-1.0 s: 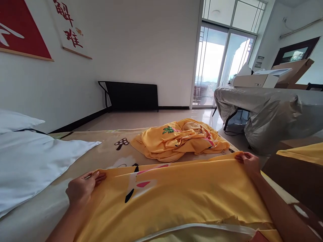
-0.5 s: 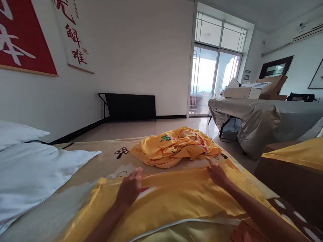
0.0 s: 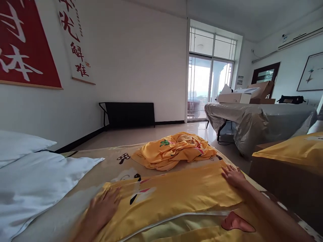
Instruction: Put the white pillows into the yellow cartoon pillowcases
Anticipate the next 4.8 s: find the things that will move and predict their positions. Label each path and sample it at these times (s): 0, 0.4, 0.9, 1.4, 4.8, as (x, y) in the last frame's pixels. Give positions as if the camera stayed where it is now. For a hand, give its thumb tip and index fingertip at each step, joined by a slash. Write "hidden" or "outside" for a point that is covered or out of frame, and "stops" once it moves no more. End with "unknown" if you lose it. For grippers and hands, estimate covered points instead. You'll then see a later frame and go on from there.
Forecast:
yellow cartoon pillowcase: (174, 205) (177, 206) (178, 224) (179, 226) (178, 228)
left hand: (118, 196)/(120, 187) (174, 191)/(174, 183) (125, 210)/(134, 194) (128, 221)/(131, 212) unknown
right hand: (223, 172)/(221, 166) (181, 190)/(181, 181) (219, 182)/(219, 173) (225, 199)/(220, 189) outside/(269, 224)

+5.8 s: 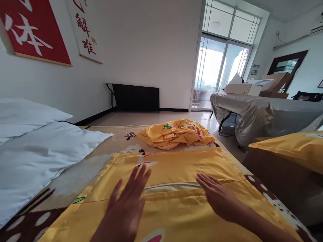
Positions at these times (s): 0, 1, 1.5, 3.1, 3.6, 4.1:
white pillow with dark label: (43, 158) (43, 158) (43, 158) outside outside outside
left hand: (148, 187)/(159, 165) (139, 155)/(144, 150) (151, 166)/(153, 160) outside outside outside
right hand: (209, 193)/(195, 178) (199, 154)/(200, 147) (193, 163)/(194, 158) unknown

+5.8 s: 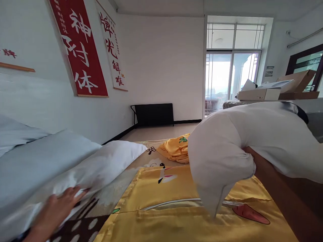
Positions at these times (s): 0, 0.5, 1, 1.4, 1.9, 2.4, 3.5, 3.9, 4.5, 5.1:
white pillow with dark label: (250, 141) (233, 144) (219, 146) (219, 165) (216, 168) (243, 172) (227, 157) (219, 160) (217, 164) (219, 160)

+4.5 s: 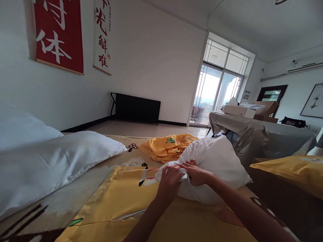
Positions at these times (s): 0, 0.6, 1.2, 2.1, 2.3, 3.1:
white pillow with dark label: (212, 168) (215, 164) (211, 163) (217, 168) (220, 166) (215, 164)
left hand: (181, 175)/(185, 176) (184, 177)/(185, 172) (176, 173)/(171, 174) (171, 182)/(171, 181) (196, 191)/(191, 163) (187, 174)/(187, 170)
right hand: (189, 179)/(175, 168) (186, 175)/(183, 173) (196, 163)/(197, 166) (198, 175)/(201, 177) (196, 177)/(200, 179) (206, 190)/(193, 170)

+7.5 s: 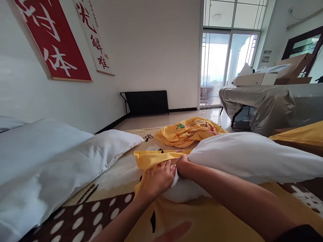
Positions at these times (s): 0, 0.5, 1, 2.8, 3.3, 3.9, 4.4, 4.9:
yellow cartoon pillowcase: (174, 212) (167, 210) (157, 175) (157, 183) (167, 171) (162, 174) (165, 161) (159, 168)
white pillow with dark label: (242, 161) (242, 166) (242, 170) (242, 178) (251, 172) (237, 177) (233, 164) (228, 161)
left hand: (173, 167)/(171, 162) (178, 187)/(159, 207) (171, 216)/(168, 230) (176, 165)/(179, 161) (196, 144)/(197, 140) (174, 149)/(169, 155) (165, 137)/(163, 136) (155, 147)/(155, 149)

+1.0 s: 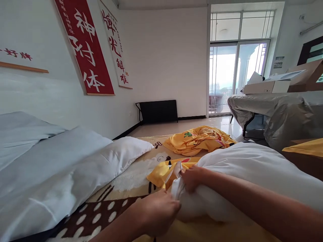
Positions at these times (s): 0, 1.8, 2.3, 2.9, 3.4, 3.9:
yellow cartoon pillowcase: (164, 178) (164, 187) (173, 176) (169, 179) (172, 167) (166, 173)
white pillow with dark label: (247, 182) (247, 190) (257, 184) (243, 188) (238, 175) (232, 170)
left hand: (175, 216)/(172, 227) (182, 172)/(185, 167) (200, 152)/(202, 149) (180, 156)/(176, 161) (173, 145)/(171, 144) (164, 154)/(164, 155)
right hand: (189, 193)/(181, 176) (203, 173)/(199, 165) (196, 171)/(192, 171) (195, 159)/(196, 158) (197, 140)/(196, 140) (189, 198)/(186, 195)

